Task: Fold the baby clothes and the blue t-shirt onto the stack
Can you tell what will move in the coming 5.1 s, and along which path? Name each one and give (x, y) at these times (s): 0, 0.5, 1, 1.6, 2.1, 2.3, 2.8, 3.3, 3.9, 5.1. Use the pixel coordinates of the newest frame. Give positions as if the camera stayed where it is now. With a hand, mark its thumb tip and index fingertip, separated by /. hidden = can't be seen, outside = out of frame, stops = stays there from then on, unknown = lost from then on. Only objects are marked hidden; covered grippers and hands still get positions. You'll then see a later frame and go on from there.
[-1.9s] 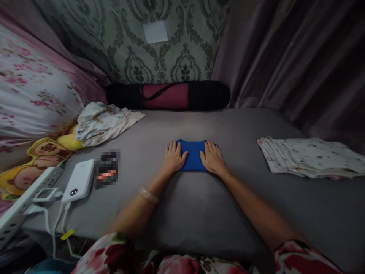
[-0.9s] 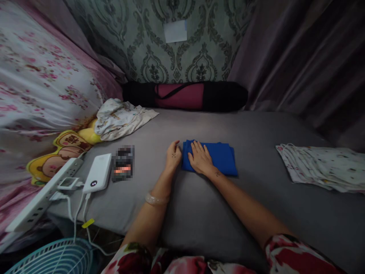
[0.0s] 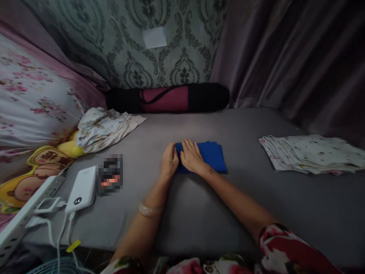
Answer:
blue t-shirt: (201, 158) (201, 158) (201, 158) (201, 158) (201, 158) (201, 158) (201, 159) (204, 133) (199, 152) (198, 152)
left hand: (175, 150)/(178, 144) (192, 158)/(189, 149) (196, 157)/(191, 148) (198, 163)/(195, 151) (189, 149)/(188, 143) (180, 147)/(179, 143) (182, 147)/(179, 145) (179, 130)/(181, 124) (175, 159)/(183, 154) (190, 147)/(185, 140)
right hand: (182, 152)/(183, 142) (196, 156)/(195, 147) (207, 153)/(209, 144) (199, 161)/(196, 148) (205, 149)/(203, 142) (213, 146)/(211, 143) (215, 149)/(213, 147) (225, 128)/(219, 124) (221, 156)/(210, 153) (207, 146)/(208, 138)

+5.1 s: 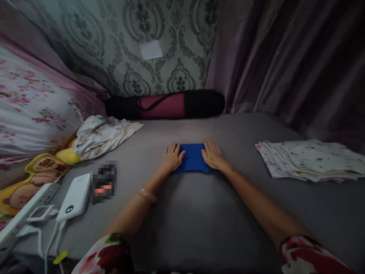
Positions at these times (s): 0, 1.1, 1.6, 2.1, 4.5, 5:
blue t-shirt: (193, 158) (191, 157) (191, 157) (236, 147) (225, 154) (314, 143)
left hand: (185, 152)/(180, 145) (175, 156)/(173, 158) (179, 153)/(173, 153) (218, 136)/(214, 136) (209, 145)/(202, 146) (280, 135)/(277, 133)
right hand: (202, 151)/(203, 143) (208, 155)/(209, 153) (209, 157)/(208, 155) (263, 149)/(259, 145) (246, 150)/(251, 152) (347, 139)/(344, 137)

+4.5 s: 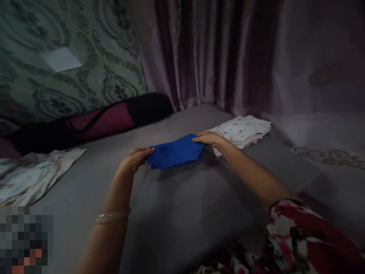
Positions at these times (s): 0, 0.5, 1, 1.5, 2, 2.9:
blue t-shirt: (175, 152) (232, 122) (243, 125) (240, 128) (240, 128) (244, 124)
left hand: (157, 150)/(152, 152) (209, 122)/(207, 121) (226, 128)/(220, 125) (189, 152)/(187, 148) (170, 162)/(169, 157) (170, 164)/(169, 158)
right hand: (192, 142)/(195, 143) (249, 112)/(248, 112) (261, 111)/(263, 110) (243, 116)/(250, 117) (242, 121)/(243, 117) (244, 134)/(237, 134)

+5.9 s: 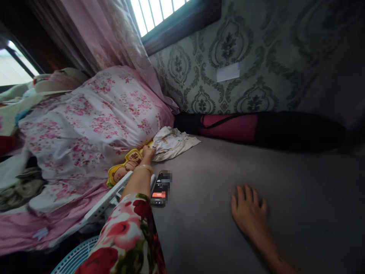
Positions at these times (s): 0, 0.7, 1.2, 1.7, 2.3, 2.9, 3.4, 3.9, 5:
white lion-print baby shirt: (164, 141) (202, 124) (263, 212) (307, 212) (297, 225) (312, 221) (313, 218) (313, 207) (298, 163)
left hand: (157, 148)/(153, 147) (195, 93)/(194, 94) (257, 138)/(251, 127) (269, 169)/(290, 172) (294, 192)/(293, 190) (299, 199)/(281, 197) (277, 190)/(273, 189) (271, 154)/(256, 153) unknown
right hand: (235, 197)/(239, 188) (242, 193)/(242, 185) (293, 184)/(280, 180) outside (321, 200)/(305, 186) (334, 188)/(328, 186) (344, 188)/(337, 185) outside outside

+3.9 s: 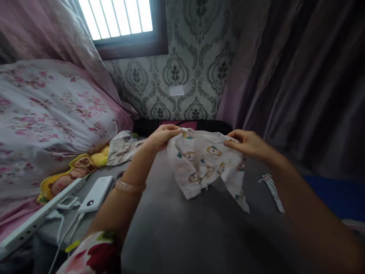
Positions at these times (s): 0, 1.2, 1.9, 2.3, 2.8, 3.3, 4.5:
white lion-print baby shirt: (208, 158) (206, 142) (207, 140) (205, 153) (200, 207) (197, 197) (194, 184)
right hand: (225, 143)/(225, 141) (230, 121)/(231, 123) (233, 116)/(231, 115) (251, 131)/(244, 123) (217, 168)/(216, 170) (210, 165)/(210, 166) (203, 154)/(205, 154)

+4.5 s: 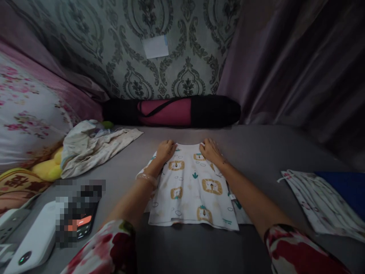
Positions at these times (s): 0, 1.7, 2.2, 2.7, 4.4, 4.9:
left hand: (176, 145)/(174, 145) (221, 164)/(217, 153) (223, 166)/(219, 155) (223, 167)/(221, 157) (222, 171)/(220, 155) (137, 182)/(132, 187)
right hand: (201, 145)/(203, 144) (269, 167)/(262, 164) (270, 162)/(265, 159) (231, 148)/(229, 149) (249, 159)/(250, 153) unknown

